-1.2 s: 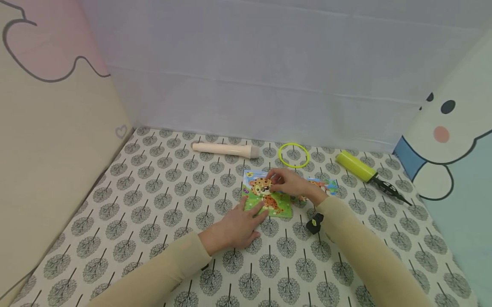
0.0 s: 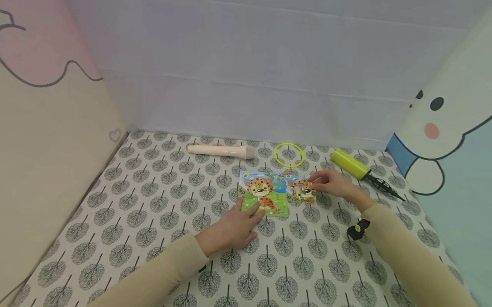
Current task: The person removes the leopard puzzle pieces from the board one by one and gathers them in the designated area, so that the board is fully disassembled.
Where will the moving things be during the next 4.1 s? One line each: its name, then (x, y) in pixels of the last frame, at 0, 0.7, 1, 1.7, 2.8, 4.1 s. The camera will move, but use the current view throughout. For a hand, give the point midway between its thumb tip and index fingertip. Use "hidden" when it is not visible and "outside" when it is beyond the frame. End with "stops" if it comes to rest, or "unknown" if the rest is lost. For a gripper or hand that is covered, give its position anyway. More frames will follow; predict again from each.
right hand: (307, 184) (310, 188) (310, 189) (310, 189) (286, 187) (269, 186)

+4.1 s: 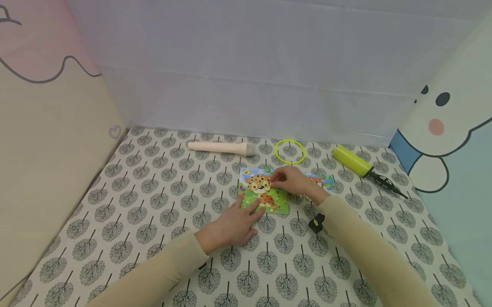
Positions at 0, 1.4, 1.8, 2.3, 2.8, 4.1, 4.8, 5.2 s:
blue and green edge puzzle piece: (278, 191) (323, 194) (331, 196) (331, 195) (331, 195) hidden (331, 194) (331, 194)
right hand: (269, 184) (315, 186) (324, 190) (323, 189) (322, 189) (273, 187) (253, 190) (249, 191)

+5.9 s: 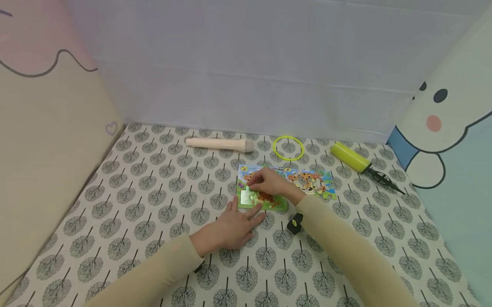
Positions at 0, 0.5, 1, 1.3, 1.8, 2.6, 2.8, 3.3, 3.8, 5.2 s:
green grass corner puzzle piece: (248, 197) (247, 197) (265, 192) (282, 196) (298, 204) (296, 207) stops
right hand: (247, 187) (246, 186) (262, 180) (280, 184) (296, 194) (294, 197) (295, 197) (293, 194) (273, 191) (258, 195)

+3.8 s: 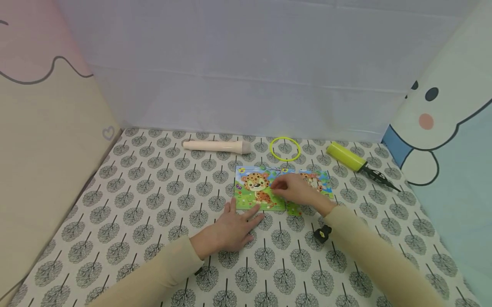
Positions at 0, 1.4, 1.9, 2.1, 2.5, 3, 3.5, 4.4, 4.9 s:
leopard body puzzle piece: (262, 200) (262, 202) (262, 201) (262, 201) (262, 201) (263, 198) (265, 197) (300, 195) (317, 203)
right hand: (270, 191) (256, 196) (256, 195) (256, 194) (257, 194) (259, 190) (264, 188) (298, 186) (316, 196)

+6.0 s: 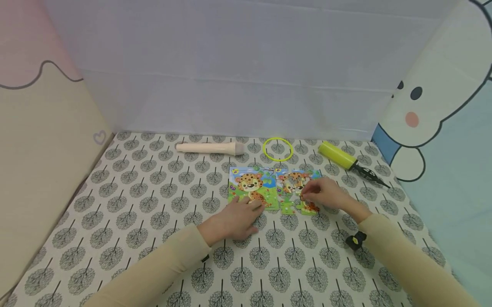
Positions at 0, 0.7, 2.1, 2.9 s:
green grass corner puzzle piece: (271, 202) (271, 202) (304, 197) (326, 203)
right hand: (300, 196) (264, 198) (303, 189) (325, 195)

